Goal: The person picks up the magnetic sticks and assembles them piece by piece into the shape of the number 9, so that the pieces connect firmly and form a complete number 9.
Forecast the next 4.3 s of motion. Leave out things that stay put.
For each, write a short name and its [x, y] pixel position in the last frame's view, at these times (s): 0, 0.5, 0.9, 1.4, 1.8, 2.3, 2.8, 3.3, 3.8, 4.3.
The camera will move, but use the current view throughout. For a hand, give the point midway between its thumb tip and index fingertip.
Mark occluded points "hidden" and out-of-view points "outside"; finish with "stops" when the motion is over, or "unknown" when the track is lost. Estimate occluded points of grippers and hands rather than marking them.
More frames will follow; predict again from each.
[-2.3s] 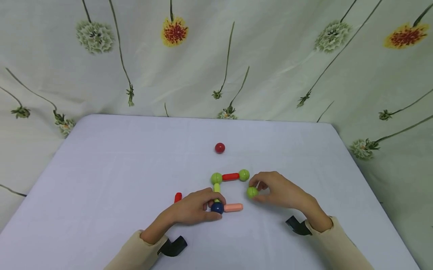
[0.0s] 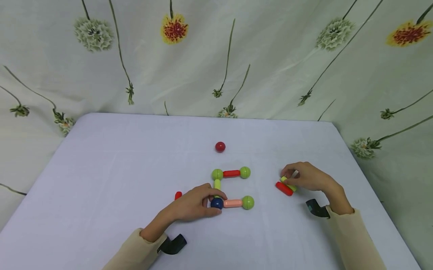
yellow-green magnetic stick: [289, 184] [285, 178] [283, 175] [274, 176] [258, 178] [247, 186] stops
right hand: [275, 180] [271, 174] [270, 170] [261, 172] [247, 174] [237, 179] [238, 175] [237, 177] stops

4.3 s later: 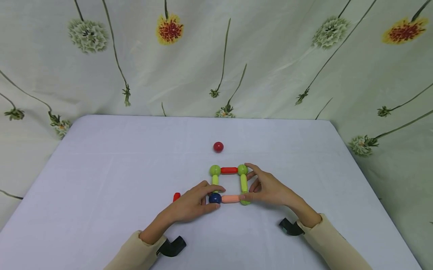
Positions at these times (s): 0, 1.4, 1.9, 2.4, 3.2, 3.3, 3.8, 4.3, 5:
red magnetic stick: [283, 188] [283, 188] [281, 186] [279, 186] [264, 205] [262, 205] [251, 216] stops
right hand: [234, 180] [266, 180] [272, 185] [268, 185] [253, 197] [251, 199] [242, 204] [239, 201] [239, 201]

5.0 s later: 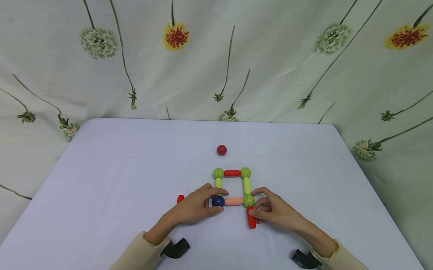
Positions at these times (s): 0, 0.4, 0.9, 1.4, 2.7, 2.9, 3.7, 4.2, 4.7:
red magnetic ball: [222, 150] [222, 150] [222, 150] [222, 150] [222, 150] [225, 151] [220, 150] [226, 185] [241, 235]
left hand: [217, 202] [217, 202] [217, 202] [216, 201] [217, 149] [219, 150] [214, 150] [222, 187] [237, 232]
right hand: [242, 203] [244, 194] [239, 182] stops

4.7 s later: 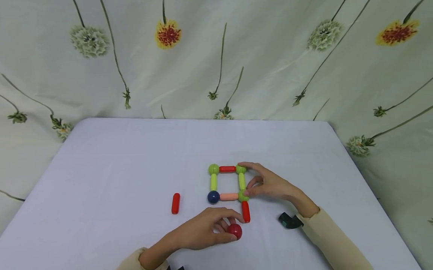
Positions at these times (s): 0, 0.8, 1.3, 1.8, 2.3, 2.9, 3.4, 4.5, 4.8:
green magnetic ball: [243, 196] [241, 185] stops
yellow-green magnetic stick: [242, 181] [239, 172] stops
red magnetic stick: [246, 211] [242, 200] stops
red magnetic ball: [235, 232] [245, 224] [244, 221] [243, 217] stops
red magnetic stick: [176, 203] [176, 203] [176, 203] [176, 203] [176, 203] [176, 203] [177, 202] [181, 202] [193, 202]
magnetic stick-and-ball assembly: [229, 197] [226, 187] stops
left hand: [231, 229] [242, 219] [241, 217] [239, 214] [237, 214] [201, 208] [171, 202] [176, 206] [186, 208]
right hand: [233, 179] [231, 170] stops

